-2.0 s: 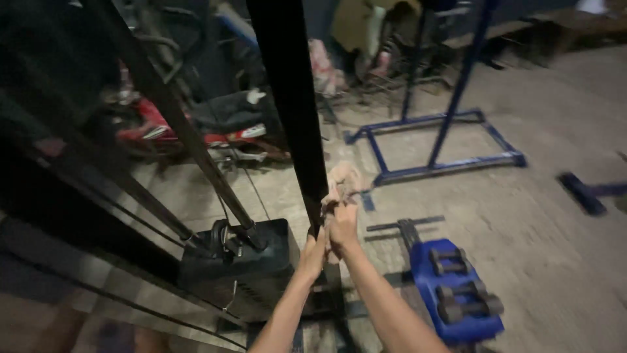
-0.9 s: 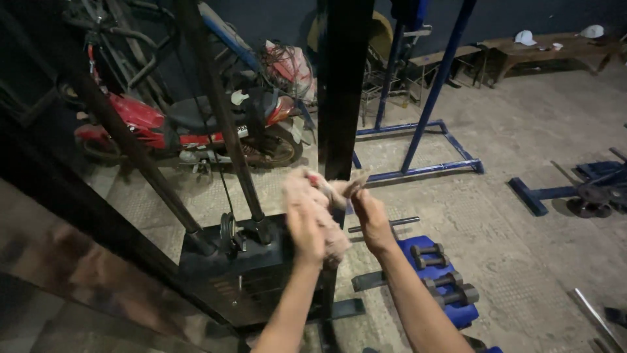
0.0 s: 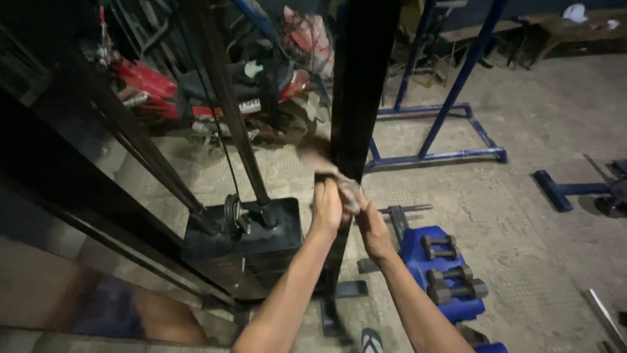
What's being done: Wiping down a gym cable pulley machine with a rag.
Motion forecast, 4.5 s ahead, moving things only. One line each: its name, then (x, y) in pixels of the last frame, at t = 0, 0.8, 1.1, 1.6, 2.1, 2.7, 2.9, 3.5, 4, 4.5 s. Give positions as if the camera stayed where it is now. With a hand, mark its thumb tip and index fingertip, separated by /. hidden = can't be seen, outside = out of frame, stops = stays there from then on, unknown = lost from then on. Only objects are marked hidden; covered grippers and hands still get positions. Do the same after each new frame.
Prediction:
pinkish-beige cloth rag: (331, 173) (337, 196) (351, 182) (328, 195) (329, 218) (327, 238) (326, 241) (332, 273) (332, 278) (325, 289)
left hand: (332, 179)/(344, 190) (347, 187)/(356, 193) (362, 185)/(352, 175) (362, 205)/(358, 194) (346, 228)/(345, 225) (343, 242)/(341, 240) (344, 243)/(341, 242) (344, 275)/(346, 270) (342, 284)/(337, 282) (320, 287)/(314, 282)
right hand: (372, 202)/(351, 186) (379, 199)/(359, 183) (372, 205)/(356, 200) (356, 201)/(366, 168) (335, 224)/(341, 209) (332, 243)/(337, 226) (333, 246)/(338, 229) (339, 277)/(339, 263) (342, 279)/(342, 276) (356, 283)/(350, 283)

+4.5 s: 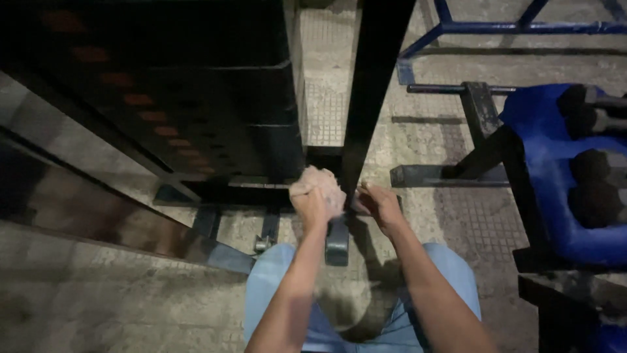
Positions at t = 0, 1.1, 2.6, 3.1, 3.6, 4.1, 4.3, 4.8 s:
pinkish-beige cloth rag: (321, 188) (320, 176) (358, 233) (343, 202) (363, 206) (366, 206) (356, 202) (345, 216)
left hand: (314, 185)/(305, 178) (334, 164)/(326, 159) (323, 177)/(344, 178) (323, 180)/(346, 182) (310, 169)/(342, 175) (322, 185)/(329, 180) (304, 174)/(300, 168) (251, 195)/(266, 180)
right hand: (371, 184)/(361, 185) (345, 208)/(350, 179) (409, 166)/(398, 163) (400, 194)/(388, 195) (424, 180)/(412, 169) (431, 179)/(420, 171) (424, 183)/(425, 190) (417, 199)/(419, 197)

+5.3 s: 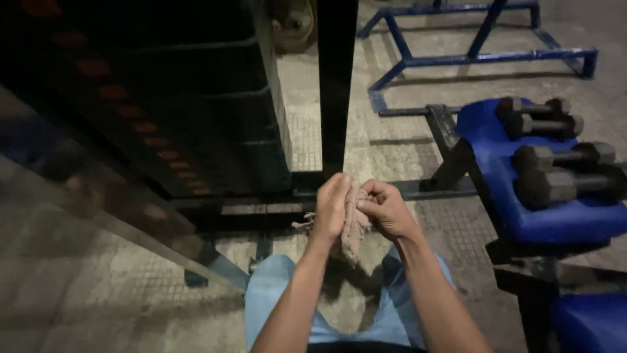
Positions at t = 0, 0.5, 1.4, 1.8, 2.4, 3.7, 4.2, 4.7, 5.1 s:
pinkish-beige cloth rag: (353, 220) (361, 215) (330, 226) (314, 197) (309, 198) (301, 190) (306, 191) (298, 196) (297, 196)
left hand: (345, 179)/(349, 192) (362, 201)/(352, 183) (324, 216)/(330, 213) (330, 205)/(326, 191) (324, 214)/(325, 191) (311, 202)/(305, 181) (311, 213)/(299, 179) (308, 216)/(304, 199) (303, 219)/(290, 200)
right hand: (358, 202)/(361, 198) (359, 187)/(359, 180) (361, 183)/(356, 184) (360, 178)/(360, 168) (335, 188)/(347, 166) (328, 198)/(342, 172) (325, 186)/(340, 163) stops

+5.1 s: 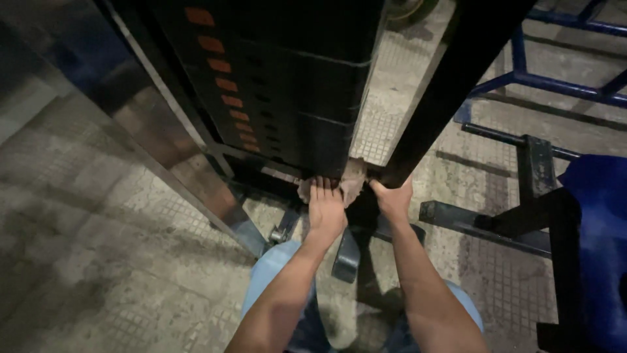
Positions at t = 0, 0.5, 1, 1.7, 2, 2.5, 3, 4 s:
pinkish-beige cloth rag: (341, 182) (312, 203) (302, 193) (289, 182) (271, 186) (269, 179) (270, 183) (245, 186)
left hand: (340, 208)/(333, 184) (287, 177)/(291, 170) (272, 182)/(281, 171) (305, 196)/(304, 180) (301, 177)/(297, 173) (294, 183)/(289, 183) (304, 183)/(283, 156) (262, 172)/(240, 164)

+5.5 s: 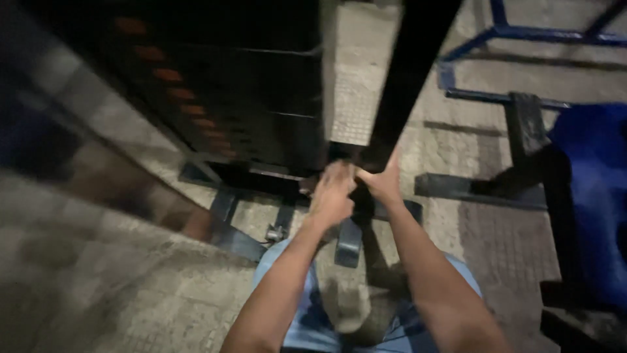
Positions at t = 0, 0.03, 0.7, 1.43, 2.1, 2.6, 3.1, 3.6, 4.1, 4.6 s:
pinkish-beige cloth rag: (321, 180) (322, 181) (341, 160) (336, 169) (334, 166) (347, 215) (354, 220) (357, 219) (350, 218) (350, 238)
left hand: (348, 192)/(351, 167) (347, 192)/(351, 166) (346, 181)/(350, 159) (343, 179)/(350, 152) (338, 178)/(336, 154) (352, 231)/(347, 207) (356, 235)/(356, 214) (360, 229)/(354, 206) (356, 236)/(356, 218) (354, 256)/(358, 237)
right hand: (357, 167)/(383, 139) (355, 167)/(382, 140) (358, 161)/(383, 132) (355, 153)/(363, 135) (371, 226)/(383, 193) (364, 249)/(370, 218) (362, 249)/(363, 214) (367, 248)/(370, 219) (366, 258)/(374, 226) (376, 255)/(381, 228)

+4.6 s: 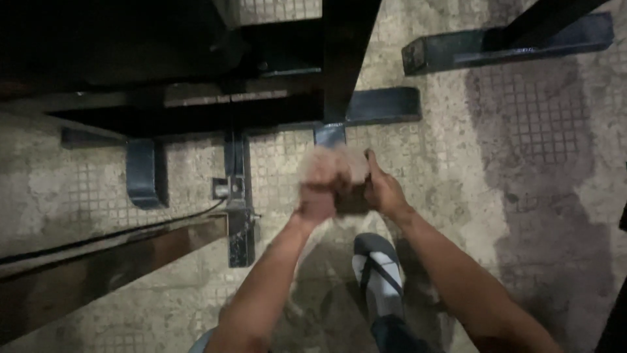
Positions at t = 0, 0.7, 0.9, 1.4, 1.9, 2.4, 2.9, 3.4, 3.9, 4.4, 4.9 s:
pinkish-beige cloth rag: (335, 167) (322, 165) (307, 144) (308, 144) (313, 173) (312, 136) (330, 228) (322, 144) (347, 141) (328, 141) (349, 139)
left hand: (343, 187)/(344, 163) (350, 177)/(344, 148) (343, 157)/(342, 137) (334, 165)/(337, 147) (326, 207)/(337, 192) (324, 151)/(306, 137) (331, 213)/(321, 200) (321, 165)/(324, 142) (341, 160)/(333, 142) (325, 136)/(309, 149) (333, 143)/(307, 160)
right hand: (370, 182)/(372, 149) (363, 178)/(367, 149) (368, 187)/(370, 153) (368, 188)/(371, 153) (363, 193)/(375, 159) (372, 195)/(373, 175) (376, 198)/(385, 165) (361, 195)/(368, 173) (355, 155)/(358, 147) (327, 139)/(328, 133) (355, 134)/(358, 121)

